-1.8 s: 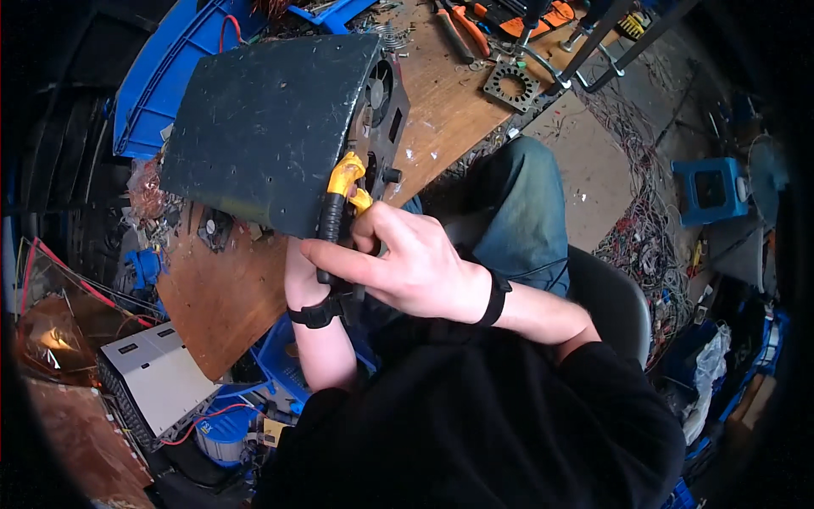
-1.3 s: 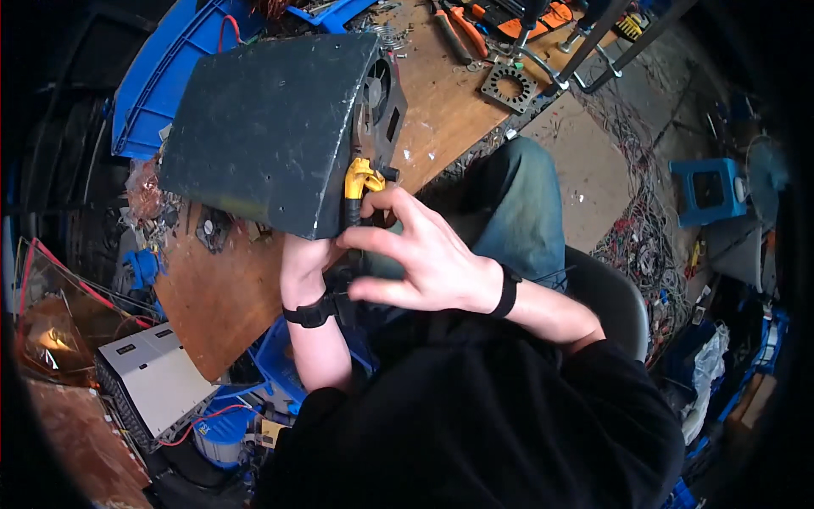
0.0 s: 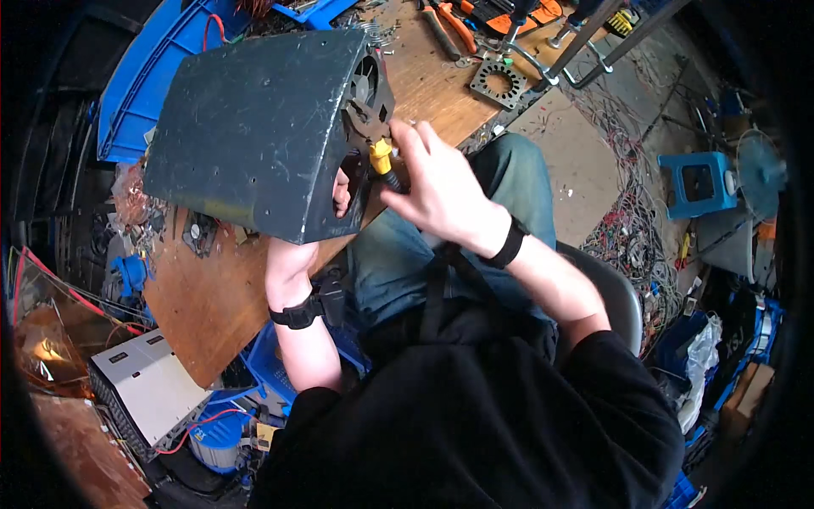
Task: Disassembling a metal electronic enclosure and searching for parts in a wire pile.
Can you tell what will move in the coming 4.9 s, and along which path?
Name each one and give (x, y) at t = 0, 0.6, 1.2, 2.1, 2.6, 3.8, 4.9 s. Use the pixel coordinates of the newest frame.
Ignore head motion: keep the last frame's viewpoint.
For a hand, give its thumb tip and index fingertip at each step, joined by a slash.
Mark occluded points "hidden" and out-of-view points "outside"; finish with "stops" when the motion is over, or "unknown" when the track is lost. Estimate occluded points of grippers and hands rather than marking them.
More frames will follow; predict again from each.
yellow and black pliers: (380, 154) (422, 65) (410, 185) (381, 178) (388, 190) (359, 184) (421, 91)
left hand: (328, 183)/(338, 173) (311, 190)/(330, 173) (334, 190)/(349, 171) (331, 208)/(350, 172) (344, 196)/(348, 177) (332, 201)/(333, 174) (310, 194)/(324, 178)
right hand: (392, 192)/(395, 124) (467, 45)/(406, 33) (408, 209)/(386, 172) (357, 243)/(360, 163) (409, 218)/(374, 177) (324, 224)/(354, 171) (438, 94)/(418, 72)

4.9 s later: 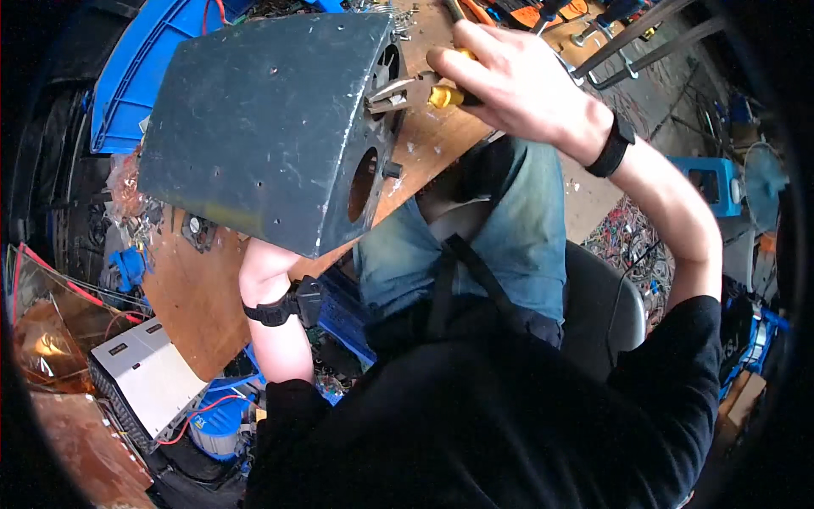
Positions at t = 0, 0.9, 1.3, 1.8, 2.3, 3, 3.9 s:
dark metal enclosure: (270, 130) (275, 127) (275, 127) (255, 158) (250, 171) stops
yellow and black pliers: (445, 87) (453, 71) (437, 73) (450, 80) stops
red-handled needle-nose pliers: hidden hidden (268, 297) (202, 314) (305, 309) (428, 105) (405, 101)
black cooling fan with red wire: (387, 70) (387, 70) (387, 70) (387, 70) (387, 70) (335, 148) (336, 148)
left hand: (319, 192)/(334, 173) (303, 225)/(300, 198) (294, 291)/(290, 279) (222, 312)/(222, 287) (314, 329)/(314, 290) (323, 342)/(303, 321) (245, 308)/(247, 280)
right hand: (462, 90)/(443, 65) (469, 92)/(470, 56) (431, 94)/(429, 49) (383, 157)/(391, 99) (387, 287)/(368, 236) (379, 112)/(389, 122) (371, 116)/(392, 111)

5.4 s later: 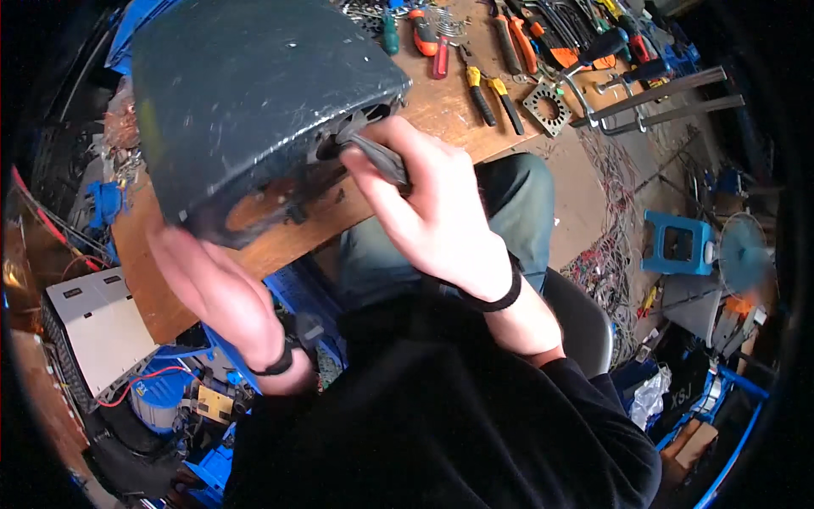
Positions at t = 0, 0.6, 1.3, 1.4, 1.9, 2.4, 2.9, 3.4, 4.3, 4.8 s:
dark metal enclosure: (261, 108) (287, 104) (306, 155) (296, 158) (317, 169) (321, 159) (351, 155) (323, 143) (308, 177) (337, 184)
red-handled needle-nose pliers: (384, 162) (472, 204) (412, 209) (415, 205) (394, 273) (466, 308) (536, 292) (534, 232) (561, 158) hidden
small black cooling fan: hidden hidden hidden hidden (191, 172) (191, 172) (184, 167) (164, 157) stops
black cooling fan with red wire: hidden hidden (199, 188) (195, 189) (236, 228) (290, 223) (348, 262) (360, 247) (369, 237) (345, 227)
left hand: (164, 233)/(178, 196) (256, 209)/(241, 195) (355, 332)/(359, 294) (360, 387)/(370, 344) (216, 303)/(212, 283) (284, 274)/(281, 267) (230, 183)/(228, 153) (175, 179)/(168, 163) (330, 268)/(322, 236) (316, 252)/(313, 231)
right hand: (362, 166)/(371, 151) (440, 205)/(441, 197) (385, 225)/(379, 197) (387, 226)/(383, 207) (363, 313)/(349, 273) (413, 325)/(419, 294) (488, 305)/(502, 283) (548, 201)/(507, 202) (569, 153)/(514, 153) (577, 139)/(514, 142)

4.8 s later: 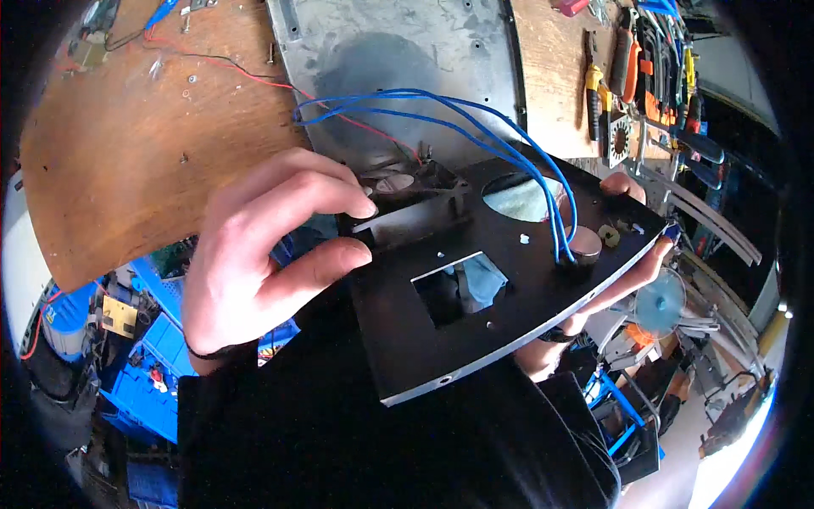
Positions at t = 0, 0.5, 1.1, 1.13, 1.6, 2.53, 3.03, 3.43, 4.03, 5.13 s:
dark metal enclosure: (426, 134) (425, 136) (434, 148) (430, 147) (426, 148) (421, 127) (429, 123) (419, 123) (416, 127) (417, 114)
left hand: (357, 239)/(356, 199) (361, 250)/(338, 217) (358, 192)/(341, 177) (354, 190)/(338, 177) (349, 184)/(340, 171) (359, 230)/(332, 192) (352, 250)/(369, 212) (347, 257)/(371, 221) (348, 255)/(325, 213) (342, 240)/(354, 164)
right hand: (673, 245)/(613, 185) (669, 253)/(605, 191) (678, 248)/(612, 181) (681, 247)/(613, 179) (678, 246)/(619, 174) (681, 254)/(616, 194) (681, 278)/(612, 210) (660, 267)/(609, 213) (627, 257)/(590, 204) (649, 268)/(605, 208)

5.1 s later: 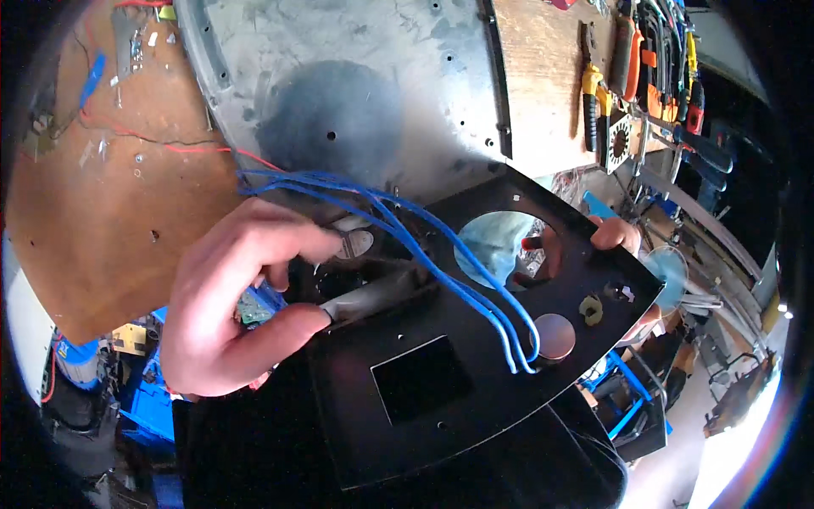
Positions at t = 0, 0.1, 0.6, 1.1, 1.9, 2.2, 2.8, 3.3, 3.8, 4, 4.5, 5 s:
dark metal enclosure: (379, 159) (384, 155) (453, 141) (478, 152) (334, 36) outside stops
red-handled needle-nose pliers: hidden hidden (629, 285) (624, 292) (591, 212) (574, 57) (528, 45) stops
black cooling fan with red wire: (364, 265) (356, 258) (377, 251) (352, 254) (313, 245) (294, 240) (294, 240) (294, 240) hidden hidden hidden hidden
gray chair: hidden hidden hidden hidden (520, 312) (520, 312) (520, 312) (520, 312) (518, 287) (518, 292) (492, 286) (451, 278)
left hand: (316, 318)/(314, 244) (243, 293)/(249, 238) (337, 189)/(387, 172) (320, 217)/(387, 183) (239, 144)/(299, 69) unknown
right hand: (640, 294)/(596, 228) (648, 311)/(592, 232) (632, 332)/(564, 224) (593, 379)/(571, 247) (554, 274)/(545, 204) (579, 76)/(578, 67) (587, 291)/(599, 273) (519, 337)/(541, 322) (513, 338)/(518, 328) (510, 336)/(514, 327) (434, 284)/(435, 273) (542, 303)/(539, 298)

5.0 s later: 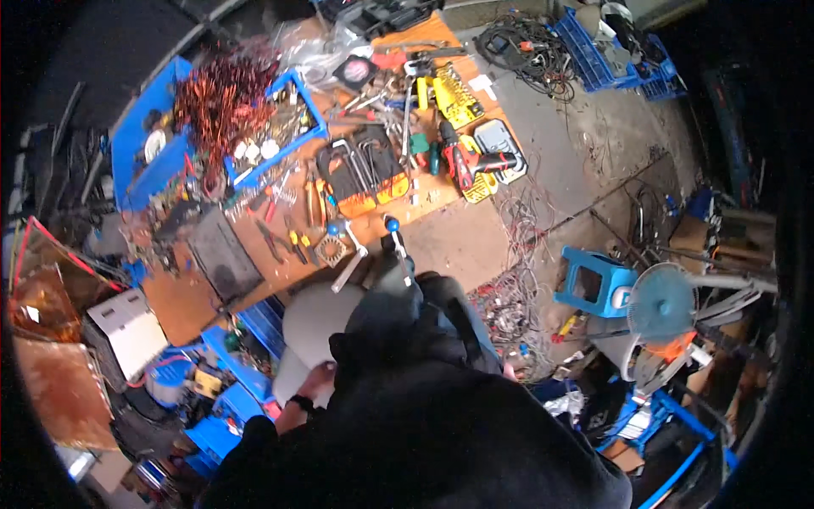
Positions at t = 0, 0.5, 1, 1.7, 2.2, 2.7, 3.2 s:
gray chair: (312, 337) (329, 366) (332, 390) (334, 370) (366, 349) (420, 296) (434, 274)
left hand: (334, 372)/(335, 366) (345, 412)/(334, 413) (353, 415)/(356, 434) (363, 406)/(360, 405) (406, 390)/(392, 387) (464, 357)/(454, 349) (462, 442)/(464, 446)
right hand: (488, 364)/(489, 361) (519, 276)/(523, 266) (429, 300)/(432, 289) (383, 332)/(385, 329) (432, 312)/(429, 302) (496, 257)/(497, 253) (501, 264)/(507, 245)

